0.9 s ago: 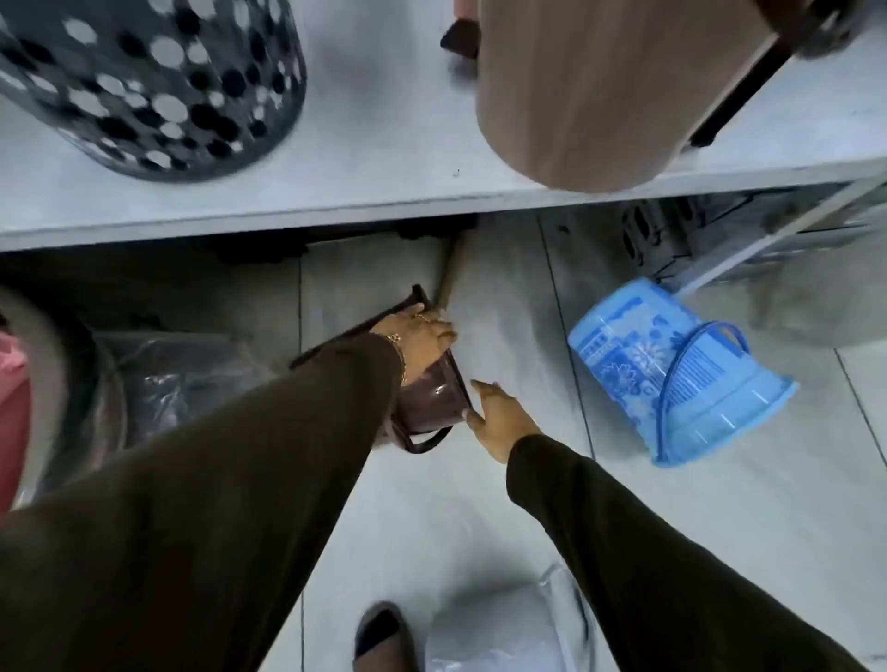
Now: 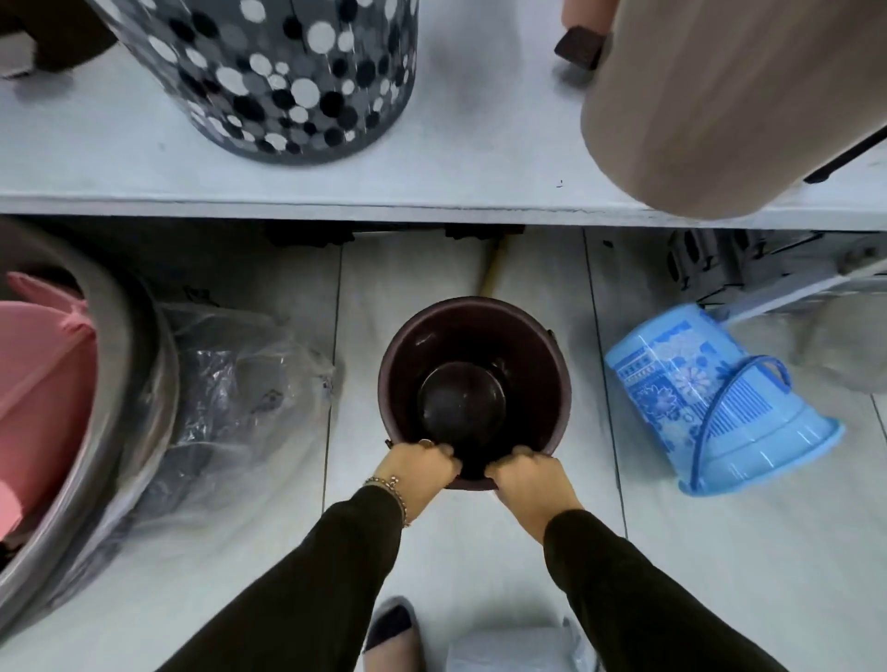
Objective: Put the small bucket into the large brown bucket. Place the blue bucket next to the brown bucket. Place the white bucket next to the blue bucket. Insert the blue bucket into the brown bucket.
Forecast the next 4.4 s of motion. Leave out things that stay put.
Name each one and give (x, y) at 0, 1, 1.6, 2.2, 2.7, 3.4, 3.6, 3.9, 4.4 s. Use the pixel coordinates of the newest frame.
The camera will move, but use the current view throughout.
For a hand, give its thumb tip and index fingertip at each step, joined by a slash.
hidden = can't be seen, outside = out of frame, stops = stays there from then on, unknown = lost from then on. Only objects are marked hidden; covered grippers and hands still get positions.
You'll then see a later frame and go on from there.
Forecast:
blue patterned bucket: (718, 402) (723, 391) (720, 392) (717, 393) (717, 393) (717, 393) (717, 393) (717, 393) (777, 402)
small white-grey bucket: (516, 651) (516, 651) (516, 651) (516, 651) outside (602, 648) (608, 666) stops
left hand: (415, 469)/(442, 461) (767, 502)/(737, 466) (676, 413)/(662, 415) (703, 509)/(675, 474) outside/(588, 659) outside outside (678, 520)/(625, 500) (739, 479)/(695, 459)
right hand: (505, 474)/(494, 470) (858, 454)/(834, 428) (817, 396)/(810, 346) (837, 474)/(846, 410) outside outside outside/(684, 667) (820, 485)/(820, 482) (886, 471)/(886, 434)

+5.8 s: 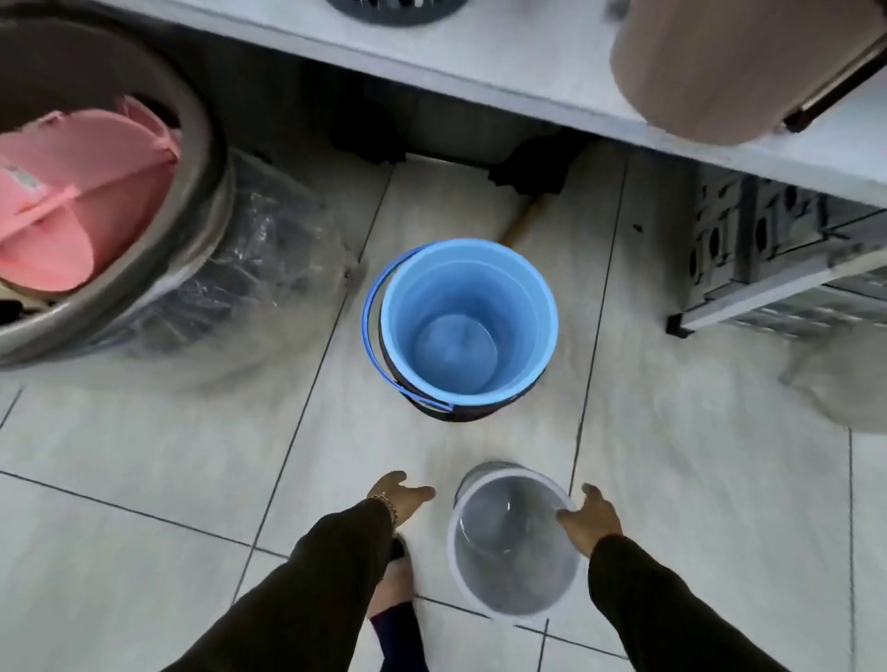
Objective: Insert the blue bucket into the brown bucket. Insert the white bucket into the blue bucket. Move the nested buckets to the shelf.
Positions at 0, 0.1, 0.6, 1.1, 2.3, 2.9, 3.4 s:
dark brown bucket: (460, 407) (460, 407) (460, 407) (460, 407) (470, 458) hidden hidden
blue patterned bucket: (467, 323) (467, 323) (467, 323) (467, 323) (467, 363) hidden hidden
small white-grey bucket: (513, 542) (515, 542) (606, 575) (532, 318) (462, 363) hidden hidden
left hand: (438, 495)/(406, 482) (460, 533)/(426, 516) (540, 602)/(520, 543) (438, 390)/(407, 334) (396, 378)/(365, 369) unknown
right hand: (559, 524)/(582, 502) (561, 573)/(582, 549) (685, 599)/(697, 575) (630, 349)/(672, 296) (530, 407)/(569, 382) unknown

